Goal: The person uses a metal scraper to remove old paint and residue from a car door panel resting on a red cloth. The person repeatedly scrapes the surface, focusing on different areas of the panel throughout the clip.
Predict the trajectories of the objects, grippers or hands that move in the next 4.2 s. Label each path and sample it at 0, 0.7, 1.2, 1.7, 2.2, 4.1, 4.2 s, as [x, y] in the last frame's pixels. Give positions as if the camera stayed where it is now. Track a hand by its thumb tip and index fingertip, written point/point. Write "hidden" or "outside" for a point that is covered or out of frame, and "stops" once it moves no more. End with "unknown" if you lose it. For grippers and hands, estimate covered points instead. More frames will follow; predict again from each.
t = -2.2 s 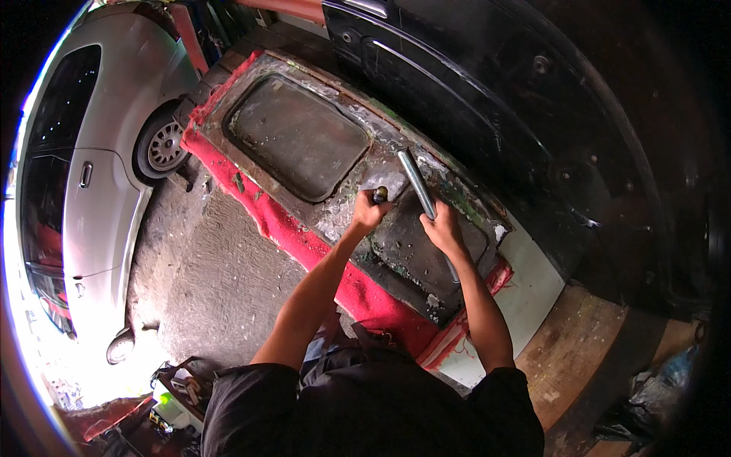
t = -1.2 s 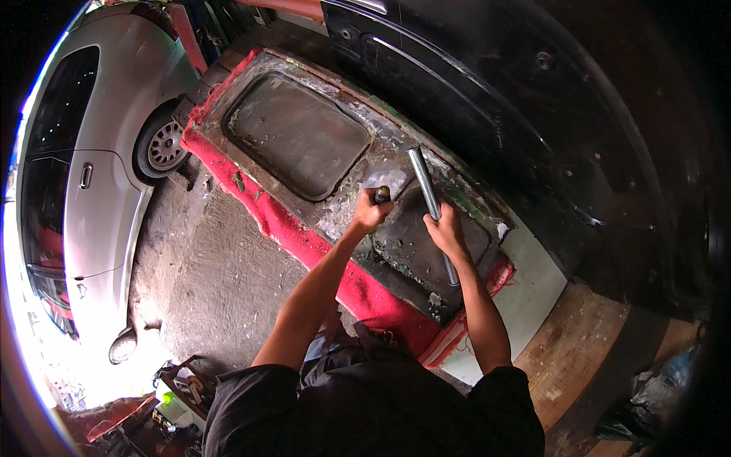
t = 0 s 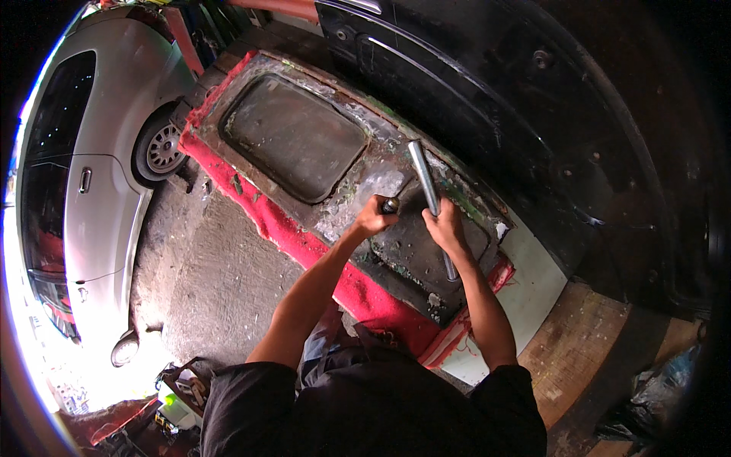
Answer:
scraper with black and yellow handle: [388, 207] [381, 205] [342, 199] [357, 198] [361, 195] [363, 201] [364, 201]
silver metal pipe: [435, 208] [452, 208] [415, 216] [399, 181] [405, 166] [406, 194] [408, 191]
left hand: [395, 220]/[389, 217] [389, 216]/[383, 216] [356, 200]/[353, 207] [369, 202]/[363, 209] [371, 200]/[366, 206] [375, 206]/[368, 210] [375, 207]/[367, 211]
right hand: [425, 210]/[436, 212] [438, 208]/[445, 213] [408, 219]/[413, 215] [399, 188]/[401, 179] [398, 172]/[403, 165] [409, 191]/[413, 183] [409, 191]/[414, 182]

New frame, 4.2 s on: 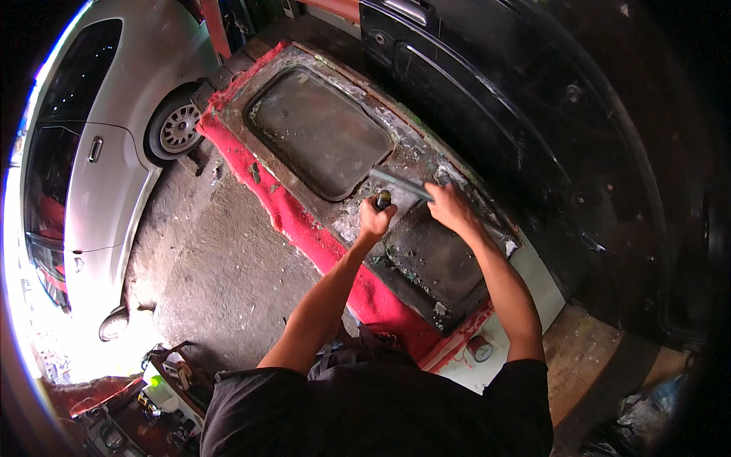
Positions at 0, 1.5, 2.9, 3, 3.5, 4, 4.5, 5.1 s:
scraper with black and yellow handle: [383, 201] [359, 195] [366, 198] [363, 199] [380, 202] [383, 203] [392, 208] [395, 217]
silver metal pipe: [428, 197] [430, 205] [440, 202] [440, 222] [428, 274] [412, 281] [405, 282] [414, 267]
left hand: [393, 208]/[384, 211] [374, 191]/[364, 200] [382, 199]/[372, 206] [381, 203]/[371, 206] [397, 212]/[384, 210] [397, 210]/[386, 213] [401, 218]/[396, 214] [402, 226]/[397, 222]
right hand: [429, 197]/[435, 189] [420, 208]/[425, 198] [431, 206]/[437, 203] [430, 223]/[438, 225] [420, 271]/[425, 267] [399, 278]/[407, 279] [393, 277]/[400, 277] [411, 248]/[416, 253]

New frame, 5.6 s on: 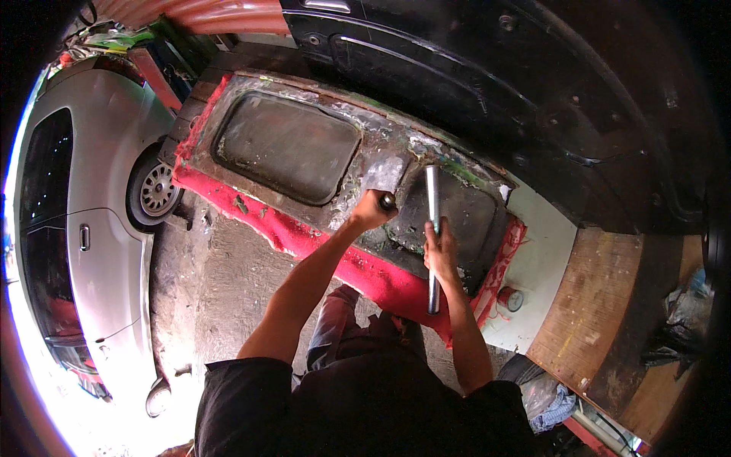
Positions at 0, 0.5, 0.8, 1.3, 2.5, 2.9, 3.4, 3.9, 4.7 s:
scraper with black and yellow handle: [386, 202] [401, 216] [407, 228] [395, 213] [392, 208] [388, 203] [389, 204] [389, 204] [381, 202]
silver metal pipe: [435, 238] [441, 246] [441, 266] [439, 261] [439, 245] [434, 245] [442, 228] [457, 214] [433, 238]
left hand: [396, 211]/[392, 208] [406, 225]/[406, 210] [424, 235]/[417, 217] [403, 209]/[395, 206] [399, 205]/[389, 205] [394, 200]/[386, 201] [396, 202]/[387, 204] [394, 201]/[386, 203] [387, 200]/[379, 201]
right hand: [428, 225]/[432, 226] [435, 232]/[438, 233] [435, 249]/[438, 254] [430, 259]/[432, 252] [442, 236]/[431, 239] [436, 235]/[429, 239] [442, 222]/[437, 222] [459, 206]/[450, 209] [434, 227]/[430, 235]

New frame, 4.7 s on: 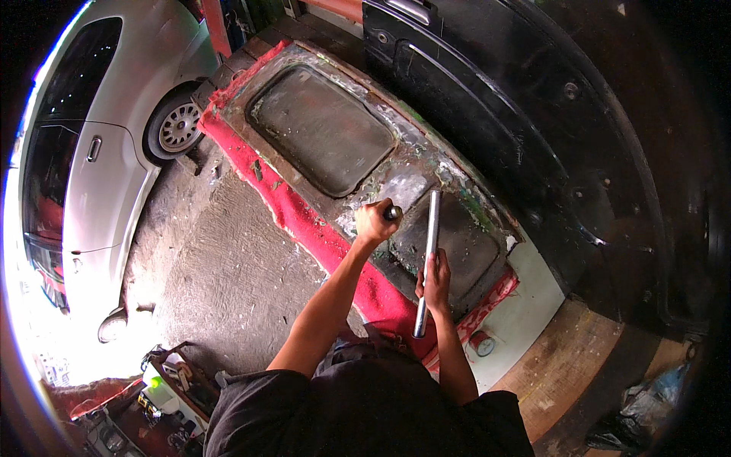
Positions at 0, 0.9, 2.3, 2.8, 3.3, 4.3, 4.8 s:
scraper with black and yellow handle: [391, 214] [394, 228] [398, 231] [395, 224] [392, 223] [408, 212] [368, 194]
silver metal pipe: [429, 263] [432, 266] [425, 279] [410, 275] [415, 274] [426, 279] [421, 273]
left hand: [397, 213]/[389, 211] [399, 229]/[393, 225] [404, 232]/[398, 228] [400, 225]/[394, 221] [399, 224]/[392, 219] [412, 220]/[406, 206] [377, 206]/[365, 174]
right hand: [434, 253]/[427, 260] [432, 263]/[427, 265] [428, 272]/[422, 274] [413, 270]/[412, 271] [417, 267]/[416, 271] [429, 271]/[424, 278] [423, 262]/[418, 267]

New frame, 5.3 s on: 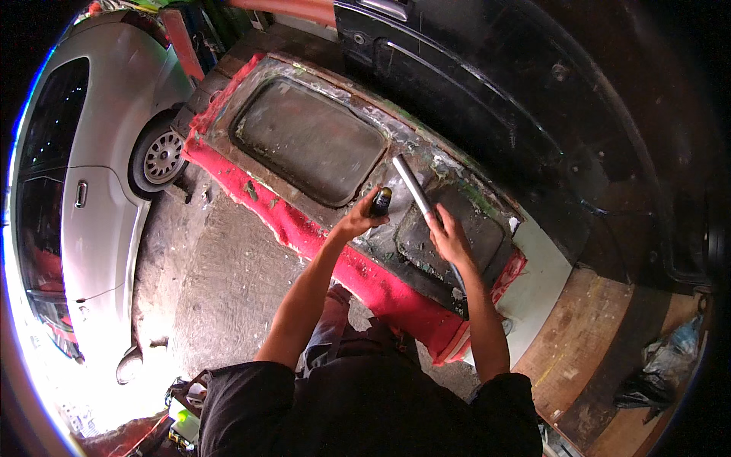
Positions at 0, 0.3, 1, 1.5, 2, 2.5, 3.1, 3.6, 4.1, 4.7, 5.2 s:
scraper with black and yellow handle: [379, 206] [375, 206] [375, 209] [373, 209] [384, 213] [387, 215] [391, 217] [388, 217] [380, 224] [381, 204] [393, 213]
silver metal pipe: [435, 225] [438, 205] [434, 199] [443, 200] [438, 211] [452, 208] [447, 218] [437, 235] [438, 231] [433, 226] [437, 243]
left hand: [389, 220]/[380, 185] [382, 220]/[375, 188] [383, 225]/[380, 191] [381, 224]/[375, 191] [388, 228]/[391, 198] [387, 232]/[391, 199] [397, 236]/[401, 207] [392, 233]/[396, 206] [382, 239]/[385, 208] [390, 219]/[390, 197] [400, 228]/[406, 207]
right hand: [430, 216]/[436, 206] [430, 197]/[437, 187] [424, 196]/[426, 191] [437, 192]/[441, 186] [433, 203]/[434, 201] [449, 199]/[447, 199] [438, 216]/[441, 217] [432, 221]/[436, 214] [429, 221]/[432, 217] [429, 219]/[436, 205] [433, 234]/[433, 236]

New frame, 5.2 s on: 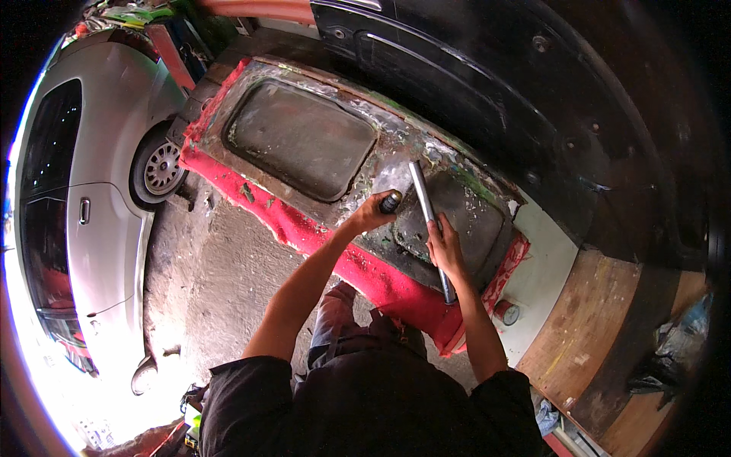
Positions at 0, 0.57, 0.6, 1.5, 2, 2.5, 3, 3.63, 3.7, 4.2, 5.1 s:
scraper with black and yellow handle: [388, 205] [384, 203] [384, 203] [387, 205] [386, 207] [375, 197] [368, 197] [377, 202] [373, 203] [374, 207] [382, 206]
silver metal pipe: [434, 231] [428, 253] [427, 253] [435, 227] [436, 232] [453, 218] [432, 211] [431, 206] [427, 213] [434, 211] [442, 191]
left hand: [397, 219]/[401, 197] [391, 217]/[394, 200] [392, 217]/[395, 200] [392, 219]/[396, 203] [389, 222]/[395, 203] [384, 211]/[383, 197] [380, 208]/[376, 197] [386, 213]/[382, 201] [386, 213]/[381, 202] [385, 216]/[382, 203] [389, 219]/[387, 207]
right hand: [429, 222]/[429, 225] [424, 245]/[422, 246] [424, 245]/[422, 246] [428, 218]/[431, 216] [431, 221]/[438, 213] [448, 212]/[453, 204] [426, 203]/[433, 196] [417, 200]/[425, 197] [417, 205]/[426, 203] [426, 203]/[433, 202] [429, 191]/[432, 195]

